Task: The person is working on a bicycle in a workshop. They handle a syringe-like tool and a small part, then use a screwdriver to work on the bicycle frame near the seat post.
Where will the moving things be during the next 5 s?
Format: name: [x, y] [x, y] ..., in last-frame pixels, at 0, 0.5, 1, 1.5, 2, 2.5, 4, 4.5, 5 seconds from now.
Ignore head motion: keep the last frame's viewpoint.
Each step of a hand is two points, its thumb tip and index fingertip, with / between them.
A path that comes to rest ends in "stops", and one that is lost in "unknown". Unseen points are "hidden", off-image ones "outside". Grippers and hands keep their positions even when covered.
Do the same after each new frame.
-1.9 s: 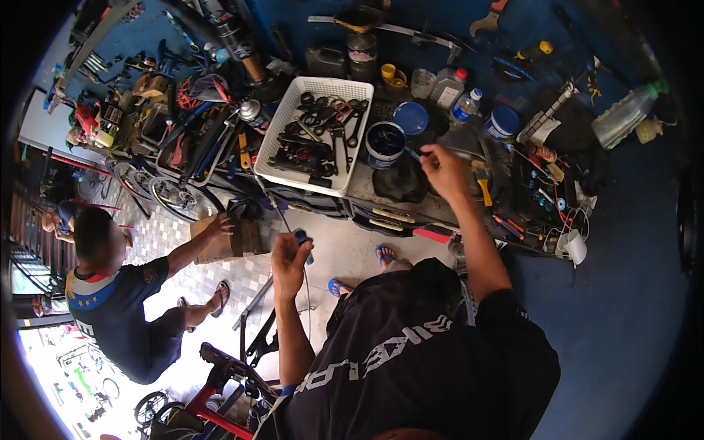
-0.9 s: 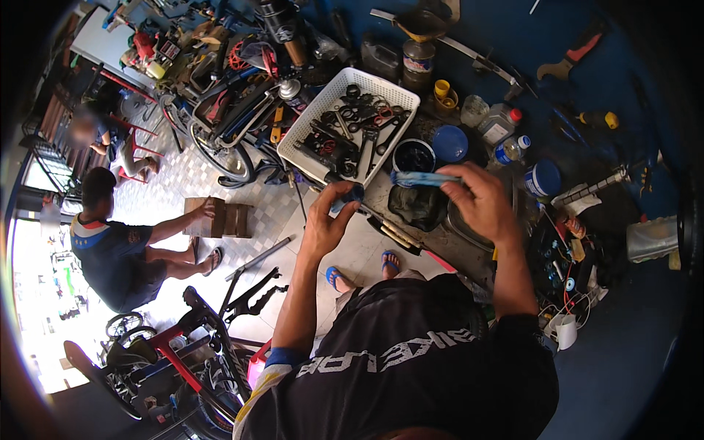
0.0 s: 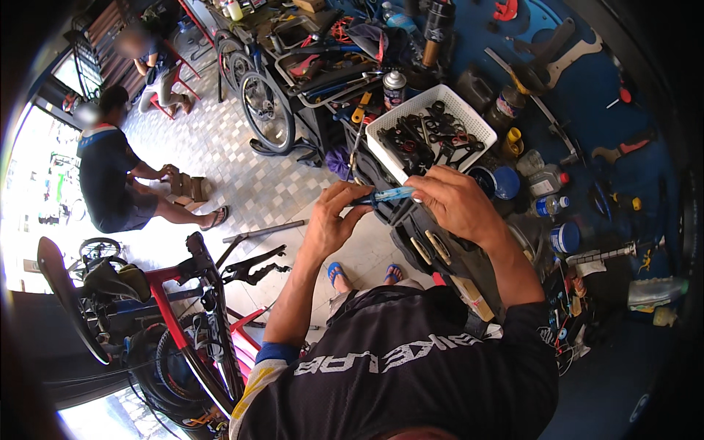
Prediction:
blue grease syringe: [385, 196] [348, 196] [325, 204] [380, 227] [421, 241] [445, 230] [297, 194] [268, 211] [260, 212]
dark blue syringe barrel: [361, 200] [327, 201] [305, 205] hidden hidden hidden hidden hidden hidden
left hand: [371, 209]/[370, 190] [339, 210]/[338, 190] [313, 213]/[312, 197] [367, 229]/[365, 192] [401, 241]/[417, 207] [414, 232]/[417, 184] [262, 240]/[258, 236] [253, 236]/[265, 232] [254, 220]/[273, 210]
right hand: [417, 198]/[411, 182] [376, 197]/[371, 182] [345, 208]/[337, 176] [427, 241]/[381, 211] [462, 255]/[420, 233] [491, 245]/[441, 219] [348, 178]/[304, 181] [304, 208]/[275, 198] [273, 253]/[263, 206]

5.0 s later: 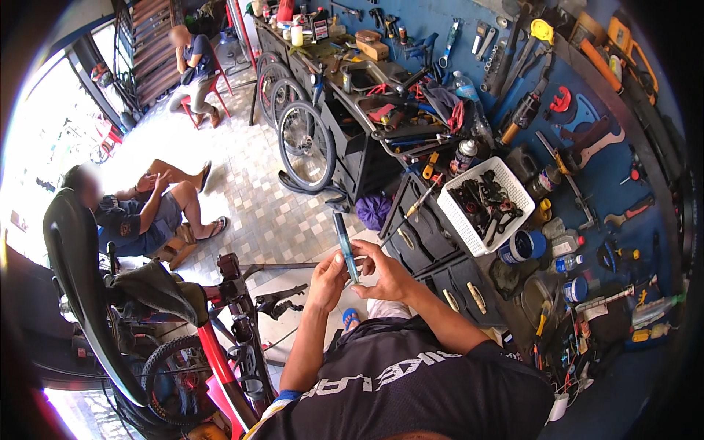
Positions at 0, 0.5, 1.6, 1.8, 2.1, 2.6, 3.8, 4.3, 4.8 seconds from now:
blue grease syringe: [345, 246] [345, 221] [482, 280] [488, 282] [484, 287] [489, 290] [435, 258] [325, 285] [305, 292]
left hand: [339, 254]/[354, 247] [344, 243]/[342, 233] [476, 290]/[471, 278] [482, 291]/[475, 281] [481, 294]/[478, 281] [490, 297]/[488, 285] [428, 277]/[419, 275] [327, 299]/[334, 298] [308, 302]/[315, 299]
right hand: [355, 290]/[354, 241] [352, 275]/[360, 222] [513, 291]/[519, 286] [513, 288]/[518, 284] [510, 289]/[507, 284] [494, 294]/[494, 289] [481, 276]/[481, 278] [355, 272]/[376, 272] [340, 265]/[343, 271]

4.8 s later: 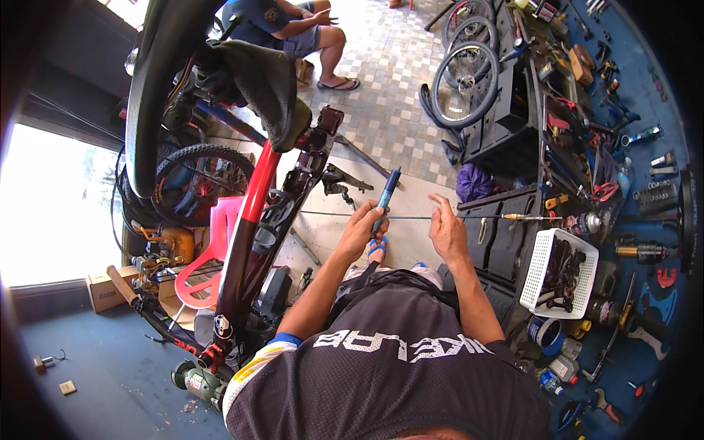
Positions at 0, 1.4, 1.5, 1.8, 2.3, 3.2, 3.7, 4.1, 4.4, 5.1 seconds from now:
blue grease syringe: [385, 198] [508, 274] [510, 279] [541, 337] [547, 377] [552, 371] stops
left hand: [380, 208]/[387, 211] [488, 279]/[495, 272] [490, 284]/[499, 277] [525, 323]/[539, 315] [545, 298]/[548, 276] [554, 256]/[559, 239] [550, 259]/[556, 243] [559, 252]/[564, 241] [549, 275]/[557, 280] [547, 278]/[552, 278]
right hand: [435, 205]/[431, 211] [495, 288]/[510, 273] [499, 292]/[512, 278] [532, 337]/[538, 328] [540, 374]/[544, 368] [547, 369]/[551, 362] [545, 370]/[549, 364] stops

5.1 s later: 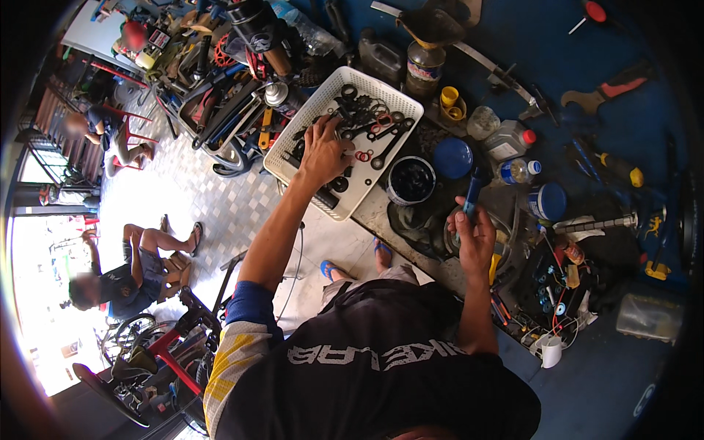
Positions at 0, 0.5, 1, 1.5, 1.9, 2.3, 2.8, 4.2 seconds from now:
blue grease syringe: [471, 198] [472, 199] [468, 198] [467, 194] [456, 195] [449, 198] [438, 201] [221, 312]
left hand: [348, 159]/[353, 148] [353, 155]/[356, 150] [358, 156]/[368, 141] [362, 160]/[363, 153] [364, 158]/[360, 153] [359, 151]/[358, 146] [347, 136]/[352, 137] [219, 321]/[227, 314]
right hand: [457, 215]/[458, 199] [459, 215]/[460, 200] [456, 215]/[457, 200] [456, 212]/[456, 198] [446, 214]/[445, 200] [440, 218]/[439, 203] [431, 223]/[429, 208] [229, 314]/[222, 306]

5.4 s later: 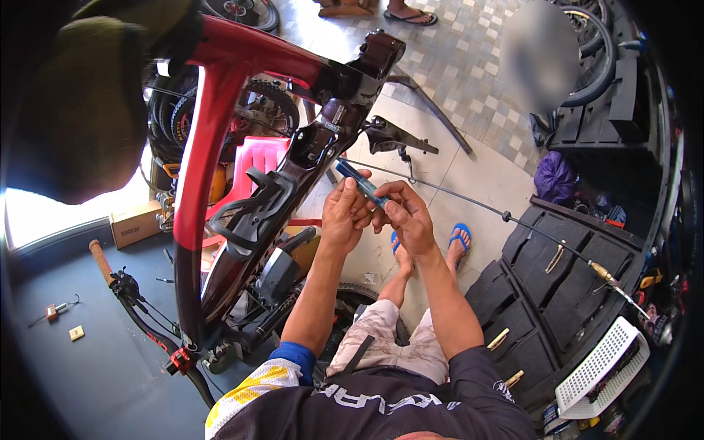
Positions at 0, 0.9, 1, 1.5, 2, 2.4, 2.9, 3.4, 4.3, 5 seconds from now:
blue grease syringe: [364, 185] [364, 182] [364, 181] [366, 180] [366, 177] [367, 176] [363, 179] [363, 181] [355, 221] [339, 237]
left hand: [345, 178]/[367, 174] [339, 173]/[362, 172] [339, 172]/[362, 172] [343, 169]/[363, 169] [343, 167]/[364, 167] [342, 165]/[365, 166] [341, 169]/[360, 167] [341, 172]/[361, 170] [344, 194]/[364, 207] [325, 212]/[345, 227]
right hand: [388, 204]/[378, 192] [390, 180]/[378, 188] [390, 179]/[378, 188] [390, 177]/[377, 187] [394, 174]/[379, 184] [395, 172]/[380, 182] [391, 177]/[375, 187] [388, 177]/[375, 188] [403, 236]/[409, 212] [375, 229]/[374, 220]

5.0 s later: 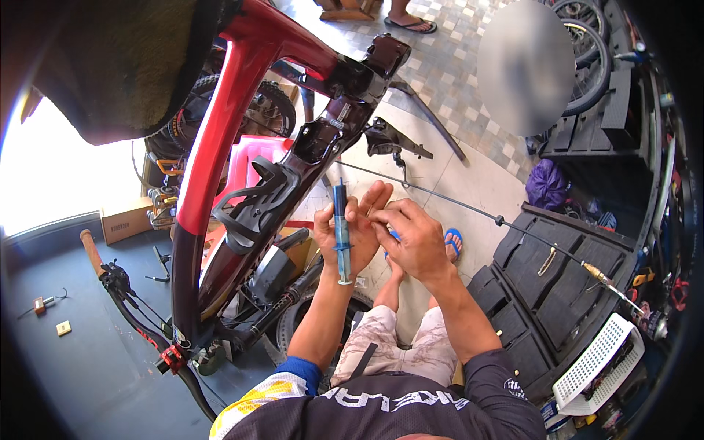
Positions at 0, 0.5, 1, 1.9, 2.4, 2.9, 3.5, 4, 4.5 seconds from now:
blue grease syringe: [342, 231] [315, 270] [131, 286] [175, 119] [176, 108] [182, 104] [188, 99] [188, 106] [190, 113]
small metal spacer: [374, 219] [348, 146] [345, 147] [341, 141] [340, 144] [338, 143] [333, 142] hidden hidden
left hand: [328, 205]/[349, 220] [298, 240]/[319, 262] [107, 251]/[131, 255] [192, 94]/[195, 110] [202, 103]/[210, 109] [213, 100]/[218, 112] [206, 125]/[213, 121] [209, 107]/[217, 117] [207, 107]/[219, 121]
right hand: [378, 224]/[377, 214] [352, 150]/[357, 149] [345, 149]/[350, 154] [340, 147]/[346, 143] [339, 147]/[343, 144] [338, 149]/[341, 145] [332, 145]/[332, 145] [355, 155]/[346, 151] [358, 157]/[337, 149]

